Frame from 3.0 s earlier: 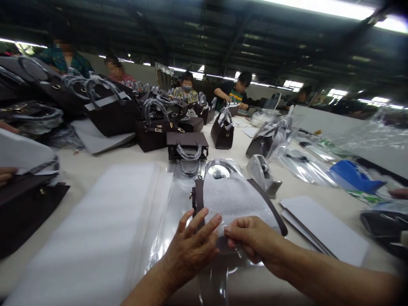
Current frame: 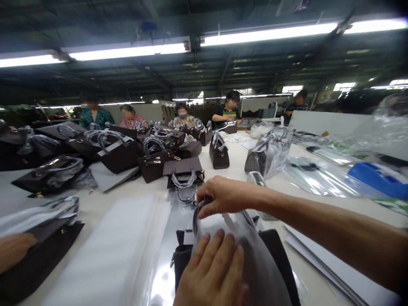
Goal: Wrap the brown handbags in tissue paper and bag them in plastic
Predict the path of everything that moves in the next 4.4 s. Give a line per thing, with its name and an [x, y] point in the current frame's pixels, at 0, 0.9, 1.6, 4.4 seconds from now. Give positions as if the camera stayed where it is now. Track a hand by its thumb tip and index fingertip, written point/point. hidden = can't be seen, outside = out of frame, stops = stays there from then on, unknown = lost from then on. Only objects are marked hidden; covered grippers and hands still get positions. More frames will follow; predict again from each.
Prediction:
brown handbag wrapped in white tissue: [236, 265] outside outside [235, 221]
left hand: [241, 289]/[242, 258] [240, 298]/[236, 272] [240, 282]/[237, 270] [138, 246]/[178, 225]
right hand: [200, 218]/[202, 210] [256, 296]/[265, 280] [256, 294]/[258, 281] [271, 191]/[298, 203]

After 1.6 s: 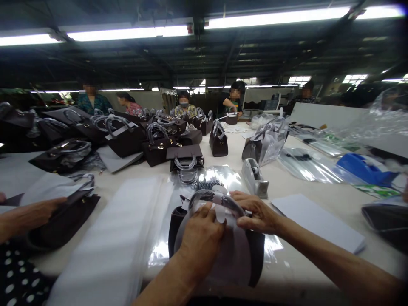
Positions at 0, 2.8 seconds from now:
brown handbag wrapped in white tissue: [218, 240] [226, 176]
left hand: [228, 225]/[227, 220] [156, 195]/[183, 189]
right hand: [238, 225]/[241, 224] [253, 157]/[272, 166]

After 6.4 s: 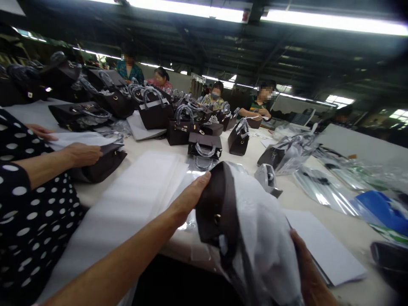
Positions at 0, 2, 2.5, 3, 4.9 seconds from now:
clear plastic bag with black print: [190, 191] [222, 195] [222, 195] [226, 192] [227, 193]
left hand: [214, 177]/[218, 180] [230, 227]/[230, 213] [232, 212]/[233, 211] [232, 193]/[233, 197] [235, 208]/[231, 212]

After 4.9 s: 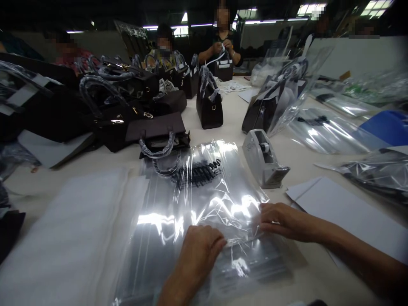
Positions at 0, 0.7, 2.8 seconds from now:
clear plastic bag with black print: [207, 212] [206, 213] [220, 207]
left hand: [225, 240]/[221, 246] [213, 221]/[205, 239] [236, 246]/[229, 218]

